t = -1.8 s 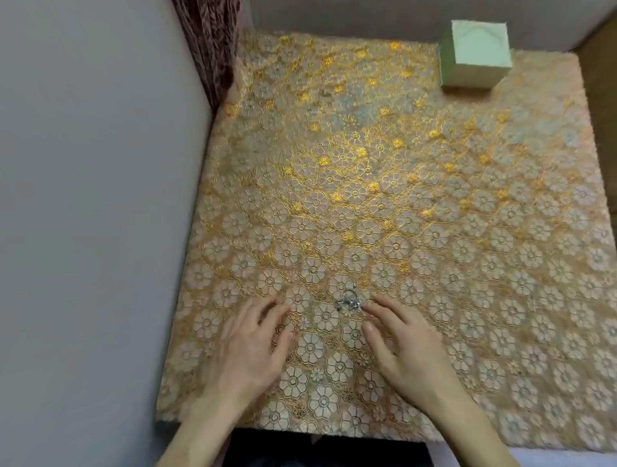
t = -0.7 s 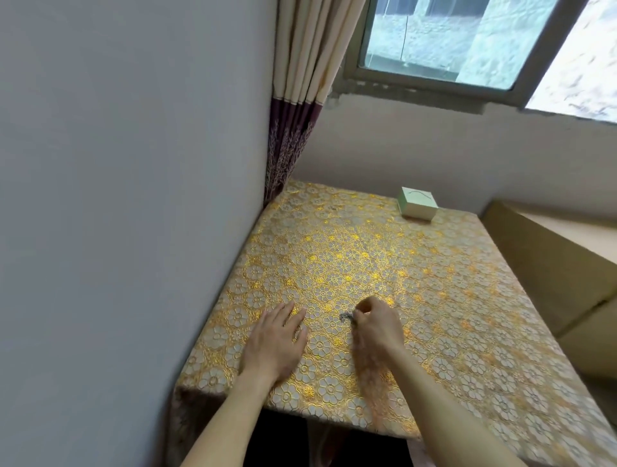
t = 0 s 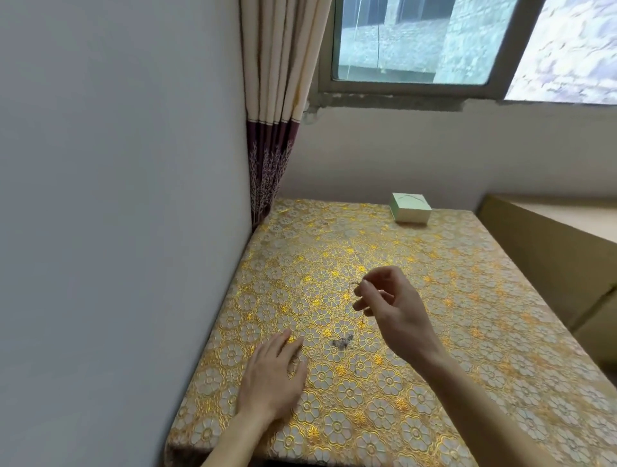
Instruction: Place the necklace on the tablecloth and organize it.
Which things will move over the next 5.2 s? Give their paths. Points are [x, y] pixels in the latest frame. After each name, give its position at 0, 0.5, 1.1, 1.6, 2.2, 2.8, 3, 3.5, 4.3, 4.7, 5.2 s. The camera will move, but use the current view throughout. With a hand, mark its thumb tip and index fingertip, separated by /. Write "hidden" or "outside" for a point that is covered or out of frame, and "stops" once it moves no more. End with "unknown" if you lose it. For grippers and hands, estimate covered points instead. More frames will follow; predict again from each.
thin silver necklace with pendant: [342, 341] [359, 341] [355, 353] [351, 354] [351, 354] [351, 354] [351, 354] [351, 354] [367, 367] [392, 385] [375, 368]
short beaded silver chain: [354, 289] [366, 279] [447, 347] [466, 360] [456, 412] [443, 397] stops
left hand: [307, 355]/[302, 331] [359, 335]/[364, 340] [370, 305]/[375, 310] [452, 372]/[449, 392] [445, 364]/[435, 365] [346, 376]/[343, 350] [326, 370]/[311, 335] [323, 371]/[309, 336] [371, 373]/[371, 352] [384, 381]/[384, 367] [358, 353]/[361, 361]
right hand: [361, 284]/[363, 283] [378, 276]/[379, 274] [457, 336]/[455, 333] [489, 353]/[489, 350] [456, 441]/[461, 444] [437, 431]/[442, 419] [390, 403]/[392, 385] [356, 379]/[361, 366] [395, 364]/[395, 360] [411, 351]/[409, 345] [427, 366]/[424, 359]

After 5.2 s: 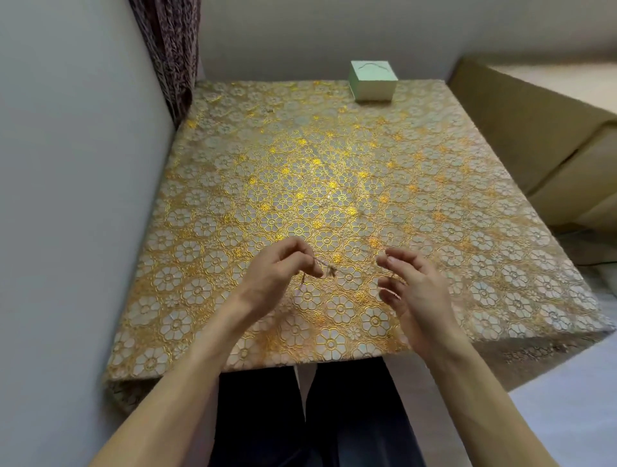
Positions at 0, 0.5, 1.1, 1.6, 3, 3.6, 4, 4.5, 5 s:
thin silver necklace with pendant: [331, 270] [315, 272] [310, 272] [322, 289] [318, 303] [307, 299] [309, 293] [311, 292] [311, 297]
left hand: [309, 257]/[313, 265] [309, 255]/[311, 267] [296, 254]/[296, 273] [294, 280]/[296, 302] [308, 297]/[279, 291] [304, 294]/[288, 287] [305, 291]/[290, 287] [304, 286]/[293, 274] [299, 283]/[300, 270]
right hand: [387, 259]/[385, 251] [330, 276]/[331, 260] [327, 286]/[323, 280] [339, 285]/[338, 284] [320, 294]/[328, 286] [315, 311]/[312, 305] [327, 306]/[320, 293] [317, 291]/[315, 292] [319, 292]/[317, 303]

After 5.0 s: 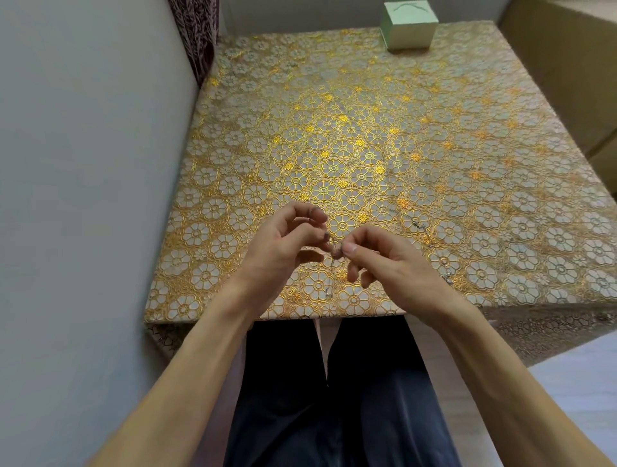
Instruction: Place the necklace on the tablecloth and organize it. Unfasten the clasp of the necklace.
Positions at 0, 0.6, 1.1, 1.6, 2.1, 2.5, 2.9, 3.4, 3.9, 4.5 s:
thin silver necklace with pendant: [335, 250] [335, 235] [341, 240] [339, 260] [324, 188] [316, 255] [312, 272] [317, 294] [317, 292] [312, 281]
left hand: [323, 234]/[325, 222] [327, 229]/[323, 221] [319, 235]/[311, 225] [311, 255]/[307, 242] [301, 186]/[301, 193] [307, 267]/[305, 269] [306, 295]/[305, 292] [304, 321]/[294, 327] [310, 324]/[293, 329] [311, 323]/[294, 328]
right hand: [343, 246]/[341, 256] [354, 228]/[350, 235] [371, 232]/[364, 231] [385, 238]/[379, 236] [396, 173]/[387, 170] [370, 265]/[367, 267] [357, 307]/[360, 304] [355, 347]/[349, 349] [358, 343]/[351, 334] [308, 283]/[322, 285]

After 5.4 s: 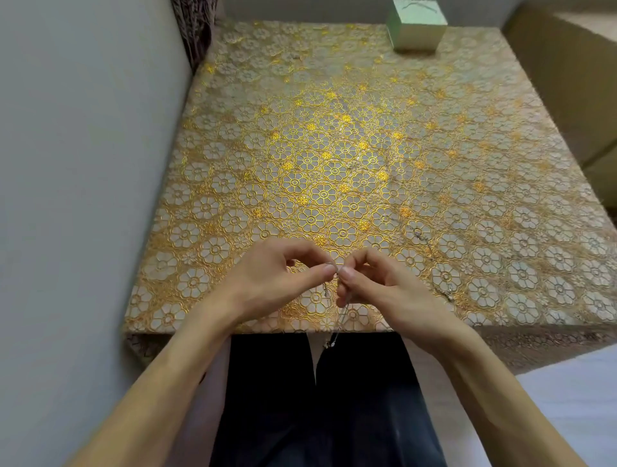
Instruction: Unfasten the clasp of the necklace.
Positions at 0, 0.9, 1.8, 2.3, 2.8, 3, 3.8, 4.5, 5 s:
thin silver necklace with pendant: [336, 279] [314, 270] [326, 283] [326, 287] stops
left hand: [335, 269]/[335, 269] [304, 266]/[301, 261] [320, 286]/[318, 280] [321, 287]/[319, 280] [323, 290]/[321, 284] [321, 291]/[319, 285] [321, 290]/[320, 285] [315, 289]/[312, 285] [315, 283]/[311, 279]
right hand: [342, 270]/[343, 276] [326, 276]/[324, 274] [336, 282]/[336, 280] [334, 287]/[337, 281] [328, 288]/[330, 289] [330, 289]/[332, 289] [332, 287]/[332, 287] [342, 287]/[343, 286] [341, 287]/[344, 284]

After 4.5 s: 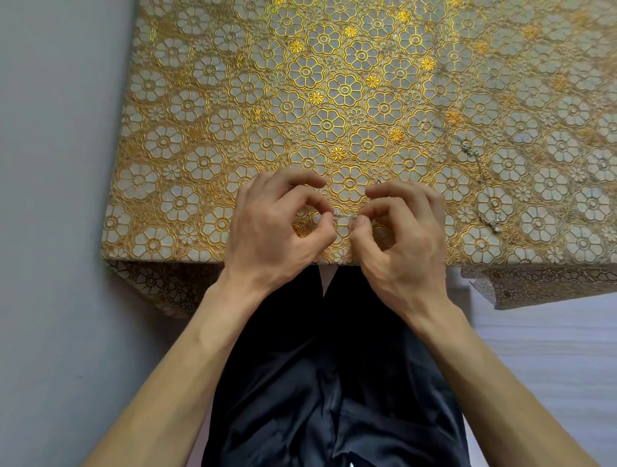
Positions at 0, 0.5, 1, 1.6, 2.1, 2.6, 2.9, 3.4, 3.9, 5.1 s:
left hand: [330, 215]/[327, 210] [331, 208]/[325, 203] [329, 209]/[326, 204] [330, 210]/[325, 205] [342, 218]/[342, 196] [332, 215]/[329, 214] [332, 212]/[328, 209] [334, 214]/[331, 212] [323, 202]/[320, 194] [335, 216]/[329, 211]
right hand: [364, 213]/[365, 213] [363, 213]/[366, 209] [342, 213]/[346, 210] [354, 215]/[359, 214] [357, 211]/[359, 209] [361, 212]/[361, 210] [362, 211]/[364, 210] [346, 216]/[349, 210] [353, 213]/[354, 216] [355, 213]/[355, 212]

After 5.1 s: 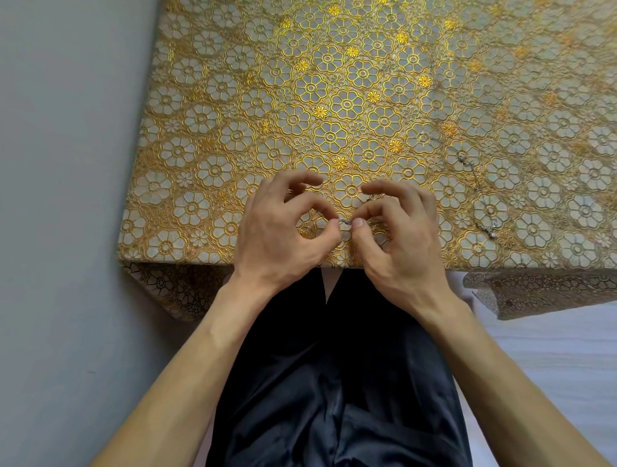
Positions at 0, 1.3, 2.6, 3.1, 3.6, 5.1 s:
thin silver necklace with pendant: [345, 221] [338, 220] [332, 247] [337, 246] [367, 229] [348, 230]
left hand: [337, 221]/[332, 216] [334, 218]/[332, 217] [312, 241]/[310, 235] [324, 238]/[324, 227] [372, 232]/[366, 212] [337, 226]/[337, 223]
right hand: [356, 218]/[356, 217] [341, 221]/[345, 217] [360, 231]/[361, 213] [356, 226]/[362, 223] [381, 208]/[376, 209] [361, 230]/[365, 221]

